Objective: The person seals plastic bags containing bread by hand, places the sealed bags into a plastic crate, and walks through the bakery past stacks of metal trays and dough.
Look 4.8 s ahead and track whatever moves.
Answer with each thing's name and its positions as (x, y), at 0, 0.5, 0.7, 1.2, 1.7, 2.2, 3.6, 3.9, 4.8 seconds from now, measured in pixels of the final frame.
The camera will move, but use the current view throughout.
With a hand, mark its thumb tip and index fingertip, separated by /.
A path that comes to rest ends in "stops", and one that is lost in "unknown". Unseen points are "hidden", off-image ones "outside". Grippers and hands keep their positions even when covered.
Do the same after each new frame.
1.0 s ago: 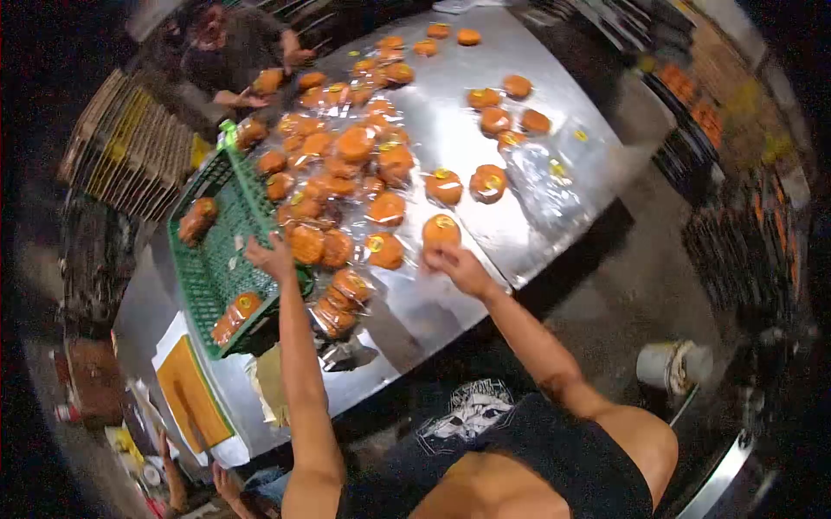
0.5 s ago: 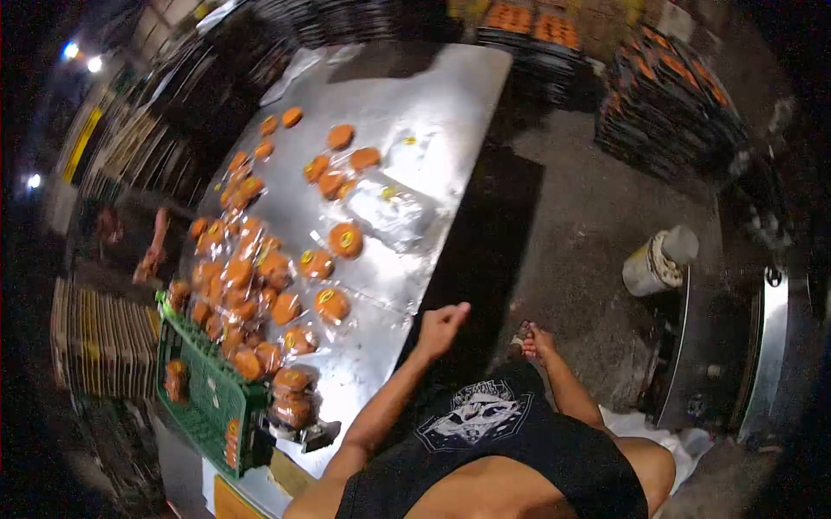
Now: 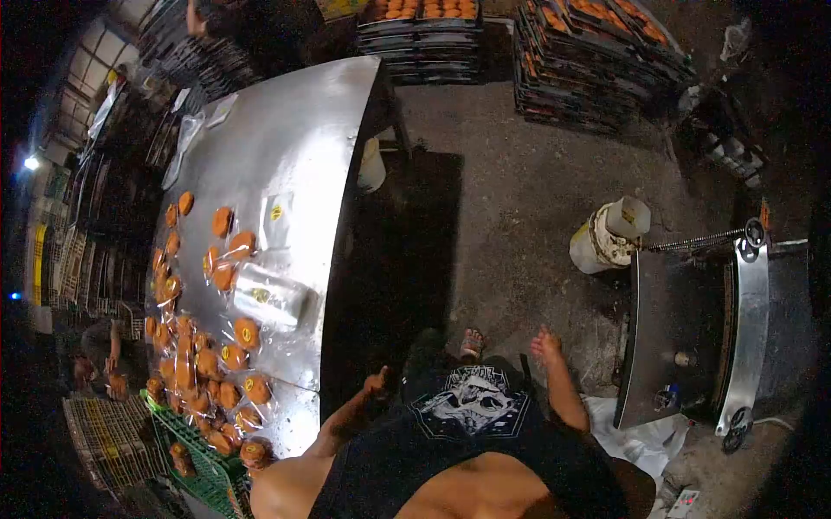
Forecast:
left hand: (386, 364)/(387, 379) (421, 233)/(442, 246) (412, 148)/(424, 165) (432, 77)/(427, 91) (409, 73)/(423, 78) (336, 33)/(344, 37) (279, 85)/(283, 88) (264, 92)/(268, 95) (241, 101)/(245, 104)
right hand: (543, 325)/(538, 333) (479, 202)/(482, 207) (528, 197)/(531, 206) (524, 127)/(529, 135) (419, 17)/(422, 25) (384, 20)/(389, 26) (272, 50)/(278, 52) (257, 57)/(262, 59) (264, 59)/(270, 61)

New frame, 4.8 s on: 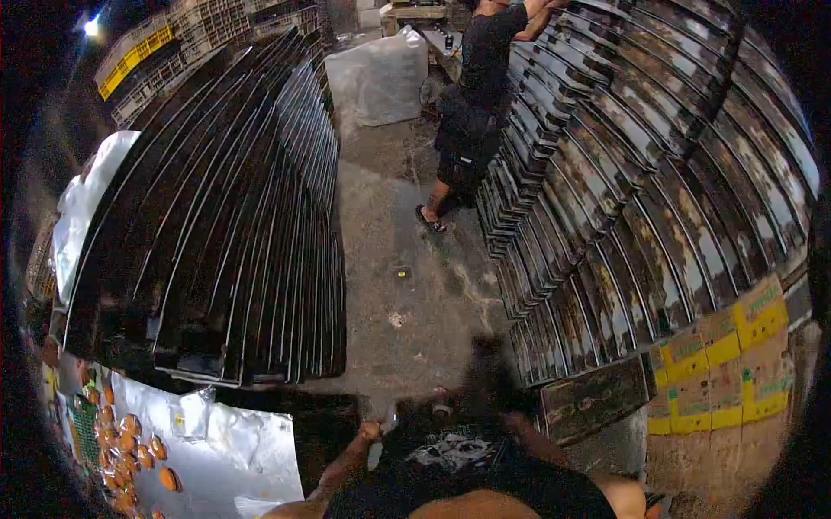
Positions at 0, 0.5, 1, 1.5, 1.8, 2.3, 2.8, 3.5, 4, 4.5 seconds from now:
left hand: (383, 419)/(383, 424) (365, 357)/(366, 364) (342, 269)/(341, 276) (350, 193)/(349, 201) (341, 196)/(339, 203) (340, 133)/(338, 140) (339, 118)/(338, 125) (337, 98)/(336, 103) (331, 63)/(332, 67) (335, 63)/(335, 69)
right hand: (498, 410)/(499, 412) (443, 281)/(447, 286) (431, 275)/(435, 284) (412, 217)/(415, 225) (409, 178)/(410, 185) (402, 118)/(402, 123) (406, 110)/(401, 110) (353, 55)/(354, 59) (339, 52)/(344, 56) (348, 44)/(354, 48)

